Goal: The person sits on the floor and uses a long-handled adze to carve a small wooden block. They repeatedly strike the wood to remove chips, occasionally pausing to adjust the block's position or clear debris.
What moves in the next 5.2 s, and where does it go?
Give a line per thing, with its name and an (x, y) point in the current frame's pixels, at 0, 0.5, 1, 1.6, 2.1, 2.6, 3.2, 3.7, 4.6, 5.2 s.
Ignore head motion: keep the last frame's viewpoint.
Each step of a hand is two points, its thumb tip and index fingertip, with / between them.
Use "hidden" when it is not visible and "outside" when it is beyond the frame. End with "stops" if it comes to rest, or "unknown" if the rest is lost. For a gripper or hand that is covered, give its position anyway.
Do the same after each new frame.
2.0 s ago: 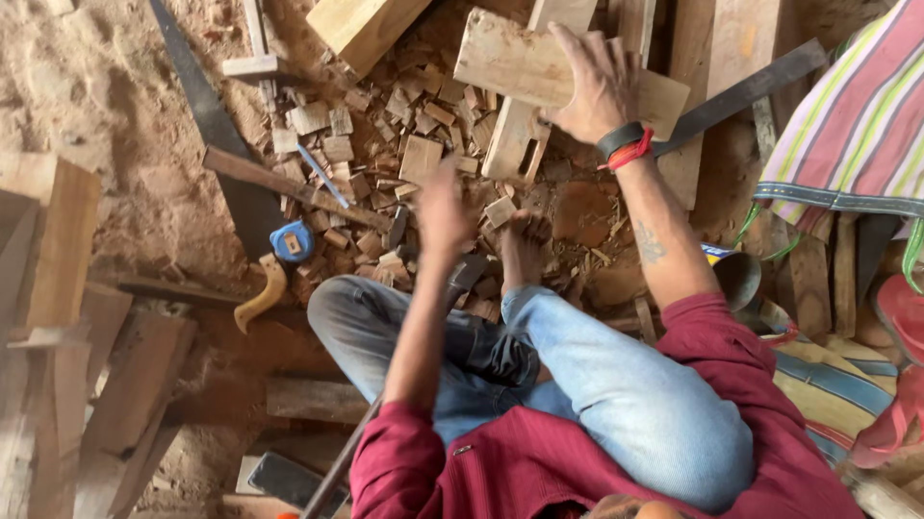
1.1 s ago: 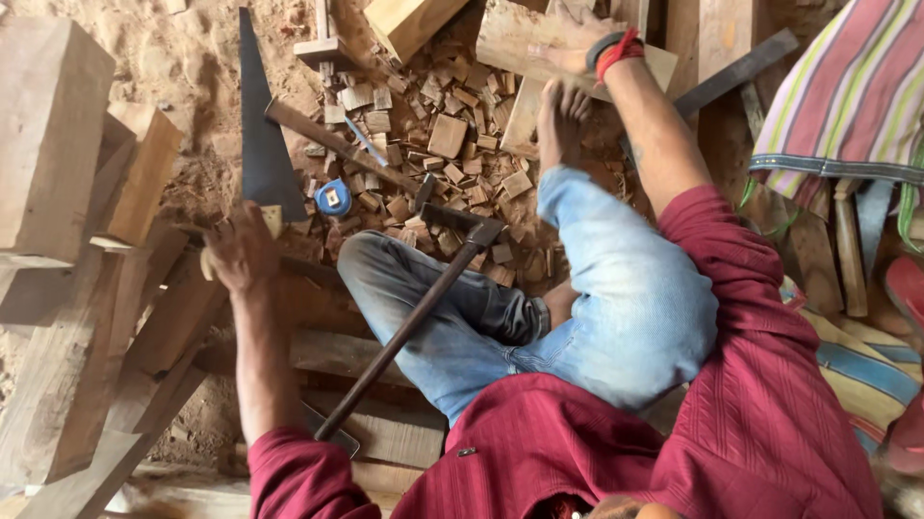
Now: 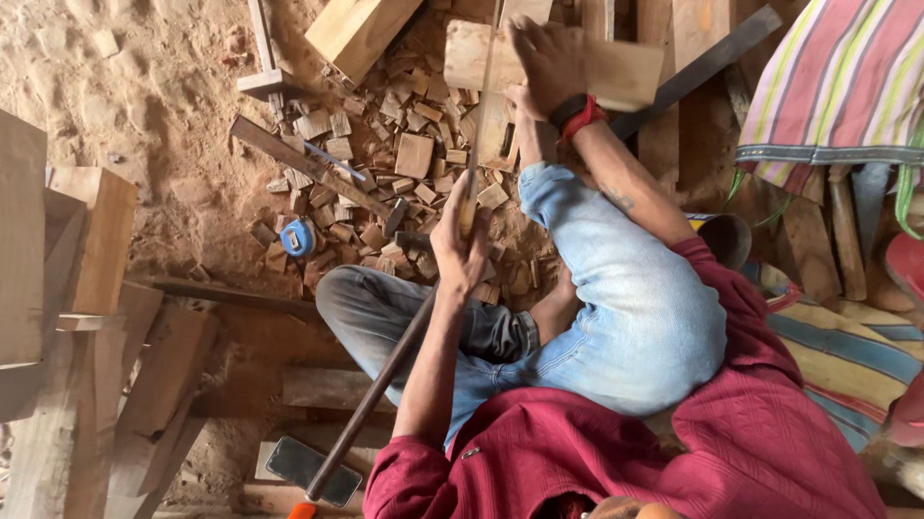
hand saw with yellow wooden handle: (481, 123) (487, 130) (495, 127) (510, 91) (516, 81) (493, 225) (496, 152) (512, 51) (506, 84) (506, 40)
wooden block with mortise slot: (553, 65) (556, 74) (559, 80) (566, 78) (569, 75) (564, 74) (566, 74) (561, 74) (560, 82) (555, 81)
left hand: (482, 209)/(460, 172) (494, 207)/(469, 172) (501, 206)/(479, 173) (518, 157)/(498, 120) (523, 141)/(503, 102) (492, 343)/(475, 309) (498, 260)/(483, 217) (516, 108)/(501, 61) (505, 152)/(492, 109) (510, 105)/(493, 57)
right hand: (516, 82)/(512, 17) (529, 86)/(513, 37) (531, 97)/(514, 44) (534, 97)/(519, 41) (532, 90)/(522, 36) (521, 85)/(524, 43) (528, 84)/(523, 38) (521, 92)/(511, 29) (519, 85)/(518, 31) (517, 92)/(510, 37)

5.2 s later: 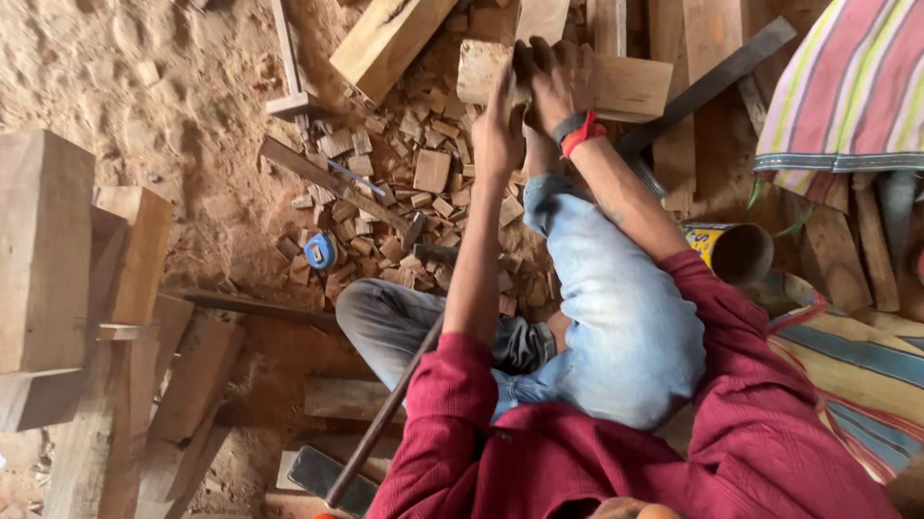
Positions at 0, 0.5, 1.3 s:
hand saw with yellow wooden handle: (513, 40) (489, 212) (490, 235)
left hand: (519, 105)/(500, 58) (488, 317)/(472, 294) (498, 344)/(477, 311)
right hand: (527, 93)/(518, 38) (529, 94)/(523, 51) (519, 98)/(532, 75)

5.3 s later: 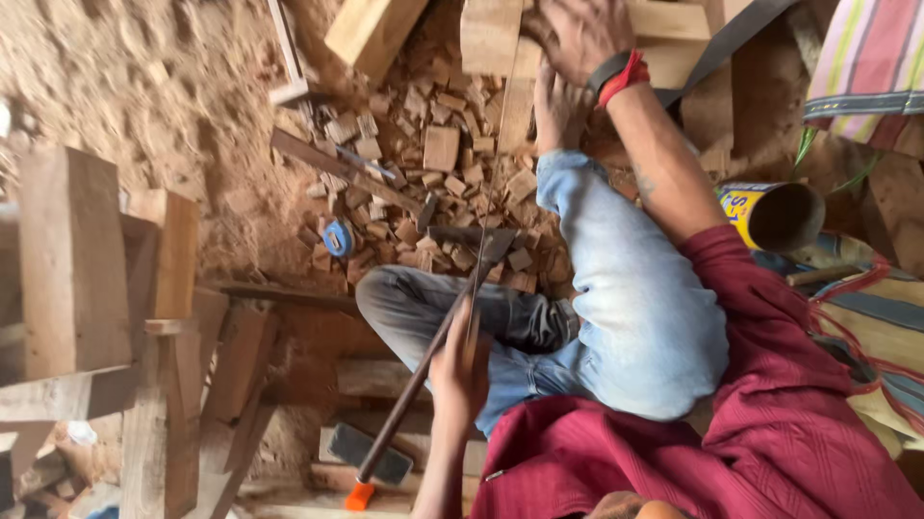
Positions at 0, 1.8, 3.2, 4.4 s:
hand saw with yellow wooden handle: (487, 209) (522, 38) (519, 28) (501, 160)
wooden block with mortise slot: (585, 39) (586, 23) stops
left hand: (485, 336)/(466, 301) (529, 92)/(507, 40) (525, 98)/(502, 48) (506, 288)/(485, 263)
right hand: (528, 29)/(541, 5) (540, 53)/(539, 4) (528, 44)/outside (536, 51)/outside

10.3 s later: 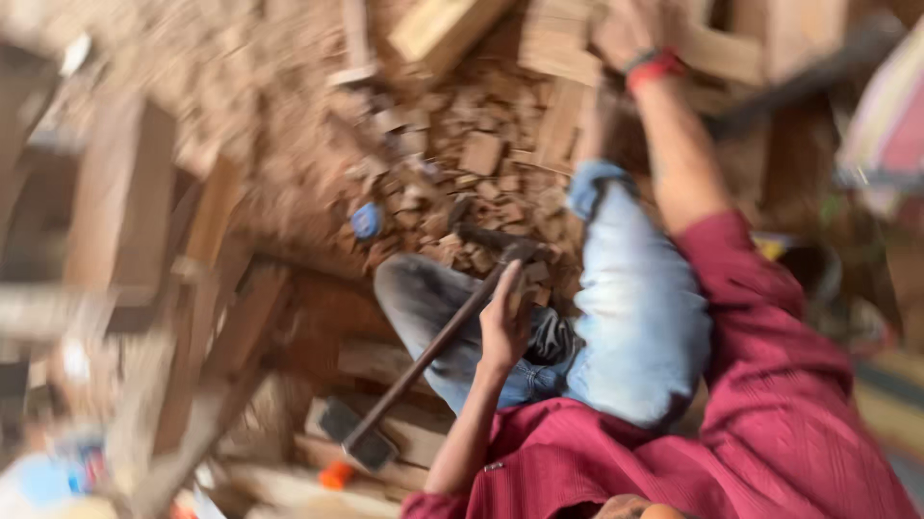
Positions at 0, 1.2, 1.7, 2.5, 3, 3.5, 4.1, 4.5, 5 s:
hand saw with yellow wooden handle: (531, 187) (410, 328) (410, 328) (531, 229) (535, 187) (534, 191) (529, 176) (556, 82) (518, 206)
wooden block with mortise slot: (635, 46) (639, 29) (647, 37) (635, 53) (639, 52) (637, 65) (633, 64) stops
left hand: (528, 302)/(513, 270) outside outside (535, 335)/(495, 276) (523, 284)/(509, 248) (529, 287)/(515, 248) (522, 270)/(507, 232) (551, 172)/(537, 127) (498, 323)/(487, 292)
right hand: (608, 13)/(610, 12) outside (625, 3)/outside (613, 20)/outside outside/(624, 1) (581, 40)/(614, 45) (590, 78)/(600, 23) (592, 83)/(591, 25) (582, 86)/(592, 32)

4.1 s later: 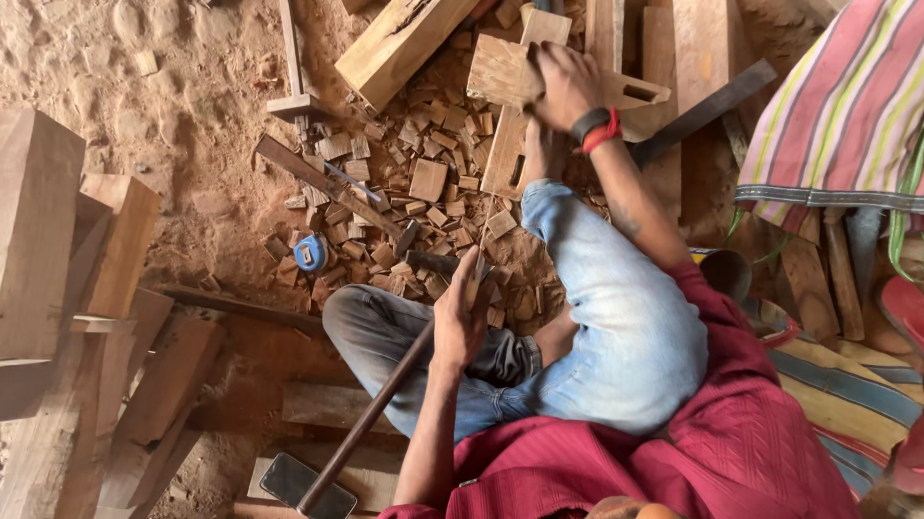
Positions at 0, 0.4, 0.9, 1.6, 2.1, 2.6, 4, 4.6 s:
hand saw with yellow wooden handle: (495, 187) (512, 97) (487, 218) (481, 230) (511, 83) (519, 60) (511, 80) (483, 174)
left hand: (488, 284)/(471, 246) (507, 185)/(492, 142) (468, 341)/(456, 309) (461, 351)/(449, 315) (501, 183)/(490, 140) (511, 145)/(498, 96) (506, 152)/(490, 109) (471, 270)/(460, 234)

